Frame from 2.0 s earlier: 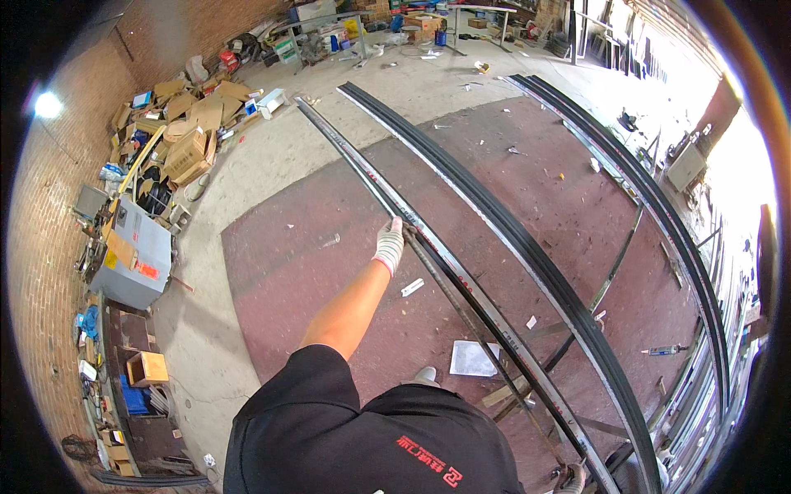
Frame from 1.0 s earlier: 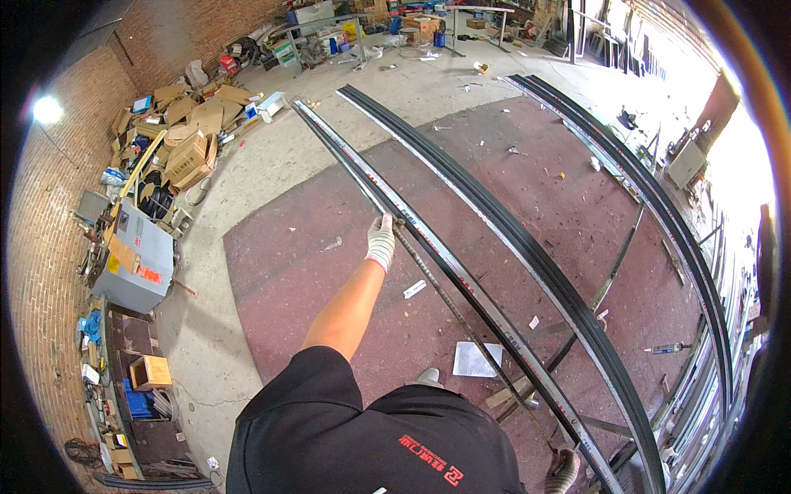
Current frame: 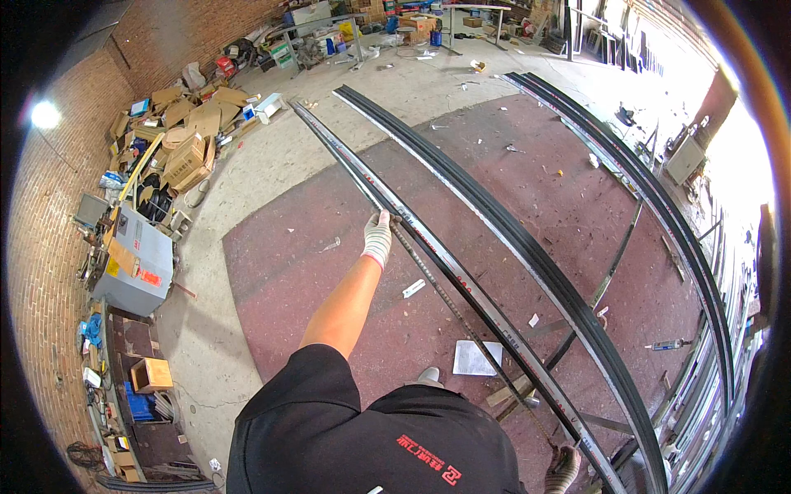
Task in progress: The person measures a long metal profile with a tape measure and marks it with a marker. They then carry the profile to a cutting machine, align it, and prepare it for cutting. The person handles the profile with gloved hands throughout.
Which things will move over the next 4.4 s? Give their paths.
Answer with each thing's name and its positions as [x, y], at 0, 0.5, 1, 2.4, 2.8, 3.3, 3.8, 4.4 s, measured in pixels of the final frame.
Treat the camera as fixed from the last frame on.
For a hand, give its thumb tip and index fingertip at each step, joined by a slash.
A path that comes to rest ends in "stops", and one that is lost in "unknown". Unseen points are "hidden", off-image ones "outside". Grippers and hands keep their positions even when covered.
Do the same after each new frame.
yellow tape measure: [557, 457] [558, 456] [557, 460] [579, 446] [579, 448] [574, 457] [556, 460] [506, 490]
black marker pen: hidden hidden hidden [595, 441] [596, 442] [585, 443] [568, 452] outside
left hand: [384, 209]/[392, 216] [384, 211]/[391, 218] [388, 213]/[396, 220] [424, 243]/[423, 252] [424, 245]/[424, 253] [404, 228]/[410, 235] [416, 210]/[427, 218] [532, 472]/[526, 479]
right hand: [562, 449]/[562, 451] [561, 452]/[564, 452] [563, 455]/[563, 455] [579, 438]/[586, 441] [577, 441]/[586, 440] [564, 448]/[573, 449] [547, 450]/[556, 453] outside/[514, 493]

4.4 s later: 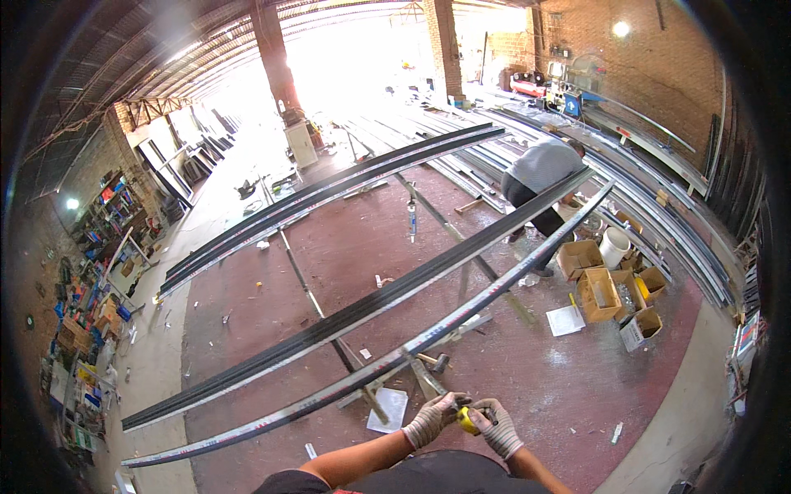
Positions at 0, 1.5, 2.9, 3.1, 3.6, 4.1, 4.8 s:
yellow tape measure: [468, 419] [670, 458] hidden hidden hidden hidden hidden
black marker pen: [482, 410] outside hidden hidden hidden hidden hidden
left hand: [451, 395]/[464, 397] [663, 471]/[661, 467] unknown

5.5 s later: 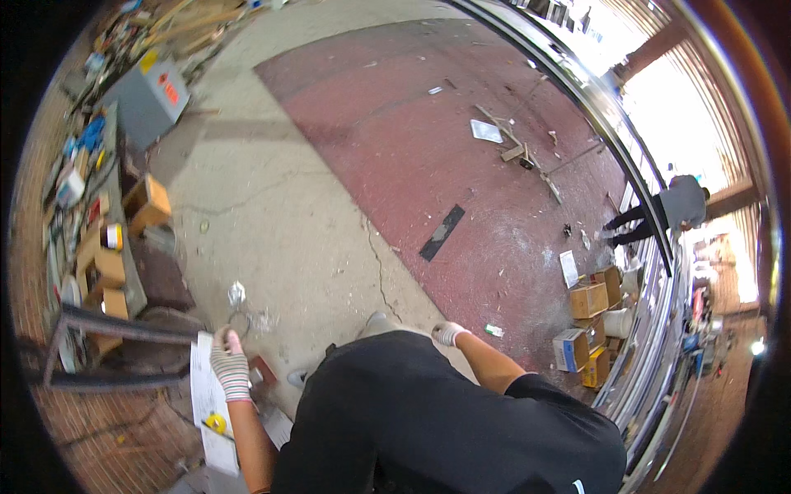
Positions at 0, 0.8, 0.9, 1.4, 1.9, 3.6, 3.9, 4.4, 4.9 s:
long black and silver metal profile: [591, 111] [591, 111] [591, 111] [591, 111] [591, 111] [491, 32] [478, 29] outside outside
left hand: [230, 335]/[228, 330] [294, 235]/[284, 244] [320, 174]/[311, 183] [391, 86]/[380, 87] [372, 96]/[360, 104] [455, 14]/[459, 9] outside outside outside
right hand: [433, 335]/[434, 334] [463, 264]/[463, 270] [471, 243]/[471, 248] [470, 202]/[468, 209] [523, 120]/[521, 125] [558, 69]/[558, 69] [560, 18]/[556, 21] outside outside

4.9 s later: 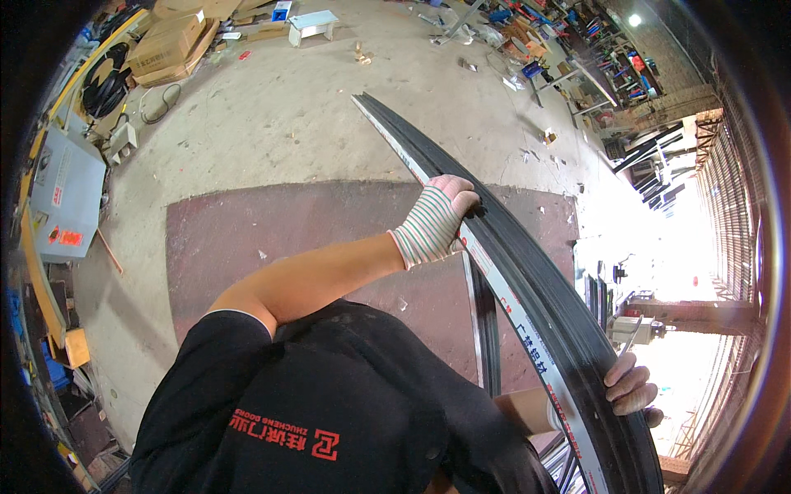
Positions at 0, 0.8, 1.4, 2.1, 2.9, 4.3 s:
long black and silver metal profile: [534, 296] [521, 86] [569, 80] [602, 113] [637, 159] [660, 206]
left hand: [479, 239]/[477, 195] [486, 72]/[496, 54] [540, 73]/[549, 62] [581, 105]/[592, 101] [622, 154]/[629, 153] [649, 201]/[654, 202]
right hand: [643, 433]/[641, 409] [625, 127]/[601, 125] [640, 94]/[626, 90] [641, 112]/[640, 112] [661, 156]/[657, 158] [679, 208]/[678, 209]

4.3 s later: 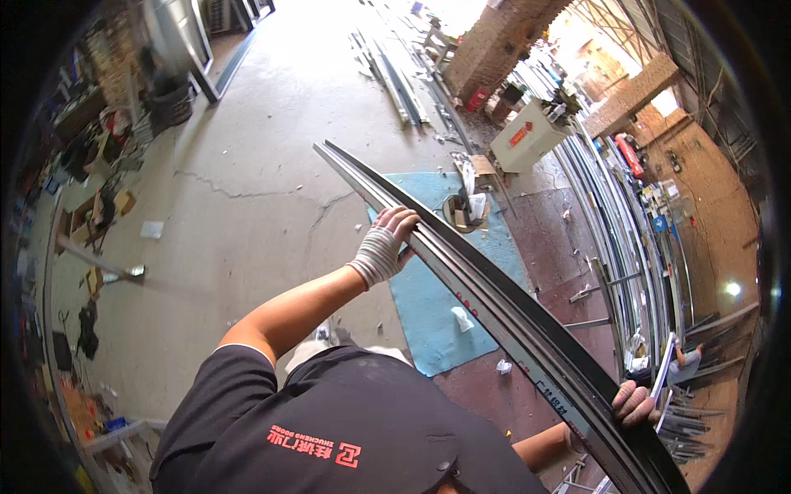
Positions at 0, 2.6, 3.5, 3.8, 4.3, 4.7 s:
long black and silver metal profile: [501, 303] [538, 73] [538, 78] [537, 81] [538, 91] [537, 96]
left hand: [411, 248]/[420, 218] [527, 83]/[535, 86] [532, 93]/[537, 95] [539, 91]/[545, 94] [552, 99]/[557, 101] [556, 103]/[560, 106]
right hand: [642, 424]/[638, 403] [566, 55]/[571, 58] [543, 41]/[551, 54] [525, 49]/[533, 62] [517, 76]/[517, 90] [511, 86]/[509, 94]

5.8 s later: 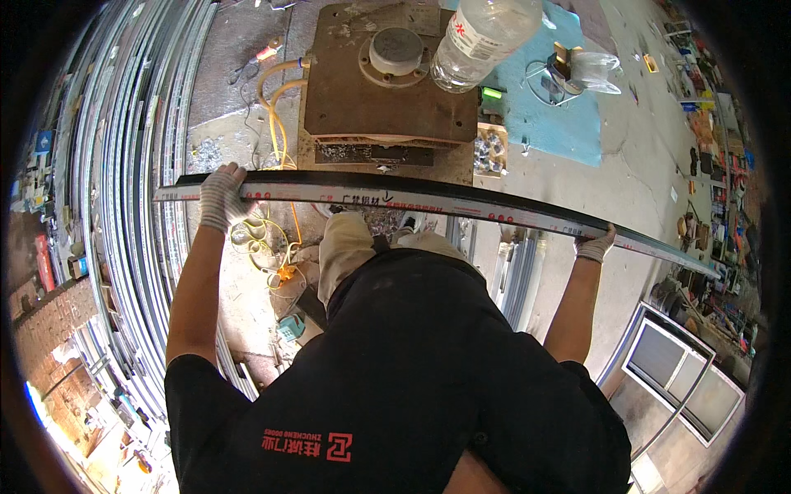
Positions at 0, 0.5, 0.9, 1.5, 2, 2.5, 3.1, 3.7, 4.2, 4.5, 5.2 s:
long black and silver metal profile: [476, 206] [471, 190] stops
left hand: [251, 202]/[241, 180] [256, 194]/[248, 174] [269, 193]/[248, 176] [266, 188]/[249, 168] stops
right hand: [611, 221]/[602, 215] [608, 201]/[600, 198] [607, 188]/[600, 184] [608, 193]/[601, 188] [605, 200]/[599, 196] stops

